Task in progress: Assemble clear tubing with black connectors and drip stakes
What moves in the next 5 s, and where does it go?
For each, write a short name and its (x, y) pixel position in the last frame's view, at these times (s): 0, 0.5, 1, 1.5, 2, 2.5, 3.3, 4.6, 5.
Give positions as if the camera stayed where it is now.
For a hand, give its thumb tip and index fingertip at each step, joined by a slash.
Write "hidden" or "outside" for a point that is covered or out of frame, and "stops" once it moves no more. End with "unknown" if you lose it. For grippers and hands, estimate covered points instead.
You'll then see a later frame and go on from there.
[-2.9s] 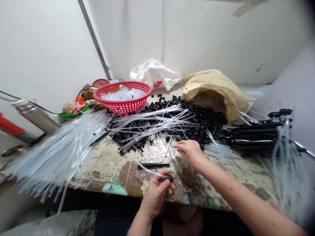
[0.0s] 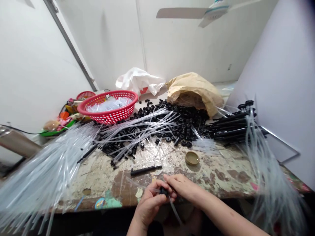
black connector with short clear tube: (163, 192) (162, 185) (165, 184) (166, 183) (163, 181) (162, 183) (162, 183) (164, 187) (165, 187)
long clear tube: (176, 213) (224, 188) (238, 189) (238, 191) (205, 196) (201, 196) (200, 199) (191, 196) (195, 200)
left hand: (166, 197)/(167, 189) (163, 186)/(164, 180) (167, 186)/(165, 178) (167, 185)/(166, 176) (162, 183)/(163, 174) (162, 184)/(163, 177) (163, 185)/(164, 178) (166, 188)/(165, 184) (166, 190)/(165, 185)
right hand: (163, 176)/(168, 193) (195, 158)/(190, 161) (198, 156)/(197, 160) (200, 156)/(196, 157) (180, 183)/(174, 185) (177, 185)/(172, 186) (174, 186)/(170, 189) (157, 171)/(155, 174) (143, 168)/(142, 169)

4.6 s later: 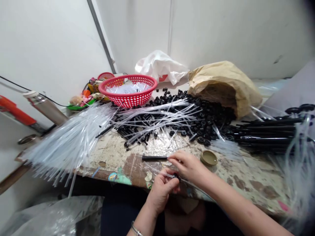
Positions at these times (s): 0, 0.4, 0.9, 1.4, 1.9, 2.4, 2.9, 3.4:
long clear tube: (207, 195) (211, 200) (217, 207) (225, 207) (228, 204) (213, 197) (213, 199) (212, 200)
black drip stake: (156, 158) (155, 153) (202, 162) (250, 183) (247, 184) (219, 192) (213, 189) (207, 186)
short clear tube: hidden hidden (192, 140) (227, 160) (223, 158) (198, 183) (193, 179) (189, 178)
left hand: (179, 180)/(177, 175) (179, 181)/(177, 176) (177, 177)/(177, 170) (177, 175)/(178, 172) (181, 178)/(178, 174) (178, 171)/(178, 172) stops
right hand: (171, 161)/(168, 164) (155, 155)/(155, 155) (194, 152)/(188, 144) (234, 161)/(230, 159) (235, 160)/(232, 158) (209, 186)/(208, 189) (203, 183)/(199, 182) (194, 179)/(193, 180)

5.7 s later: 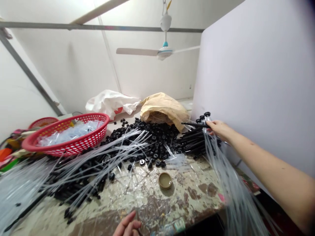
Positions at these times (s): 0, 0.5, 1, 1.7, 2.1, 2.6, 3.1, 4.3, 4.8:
long clear tube: hidden hidden hidden hidden (97, 158) (109, 137) (190, 176) hidden hidden
right hand: (205, 122)/(206, 125) (208, 118)/(211, 119) unknown

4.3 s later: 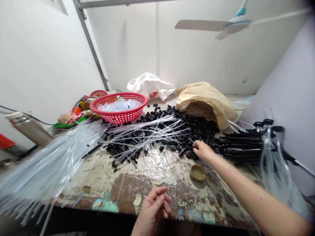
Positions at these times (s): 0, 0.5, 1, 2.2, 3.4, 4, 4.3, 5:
long clear tube: hidden hidden hidden (241, 211) (214, 208) (212, 206) (212, 208) (210, 213)
black connector with short clear tube: hidden hidden hidden (170, 192) (169, 184) (169, 185) (170, 186) (173, 190)
left hand: (165, 195)/(167, 189) (164, 196)/(167, 191) (163, 198)/(167, 192) (173, 197)/(170, 183) (170, 188)/(168, 177) (168, 188)/(167, 179) (169, 189)/(169, 179) (173, 194)/(173, 183)
right hand: (193, 148)/(193, 148) (163, 150)/(162, 152) (162, 151)/(165, 150) (207, 183)/(201, 178) (185, 189)/(182, 189) (184, 189)/(180, 189) (183, 189)/(180, 189) (183, 193)/(181, 199)

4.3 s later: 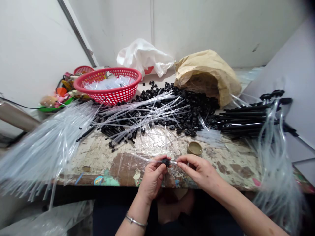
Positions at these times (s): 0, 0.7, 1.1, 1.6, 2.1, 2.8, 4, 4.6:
long clear tube: (207, 178) (205, 183) (204, 183) (198, 180) (192, 176) hidden hidden (195, 180)
black connector with short clear tube: (166, 162) (169, 166) (170, 167) (163, 164) (165, 167) stops
black drip stake: hidden hidden hidden hidden hidden hidden (121, 124) (176, 135)
left hand: (165, 165)/(165, 156) (169, 169)/(169, 160) (170, 170)/(170, 161) (162, 164)/(163, 159) (161, 166)/(163, 161) (161, 171)/(164, 163) (162, 170)/(166, 164) (163, 168)/(165, 162)
right hand: (180, 164)/(176, 164) (179, 168)/(177, 172) (176, 168)/(175, 173) (176, 150)/(172, 152) (160, 133)/(157, 134) (127, 139)/(123, 141) (123, 120)/(126, 126) (177, 135)/(170, 139)

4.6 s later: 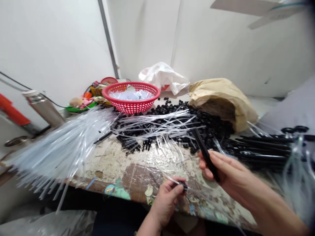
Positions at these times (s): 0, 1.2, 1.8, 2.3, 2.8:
long clear tube: (221, 210) (243, 221) (239, 213) (228, 209) (226, 211)
black drip stake: (206, 155) (255, 191) (260, 211) (228, 200) (222, 200)
short clear tube: (199, 128) (234, 174) (228, 181) (205, 189) (197, 189)
left hand: (183, 187)/(184, 181) (183, 182)/(183, 175) (187, 186)/(184, 176) stops
right hand: (208, 155)/(198, 158) (242, 179)/(236, 174) (243, 184)/(237, 183) (217, 191)/(211, 190) (206, 191)/(206, 192)

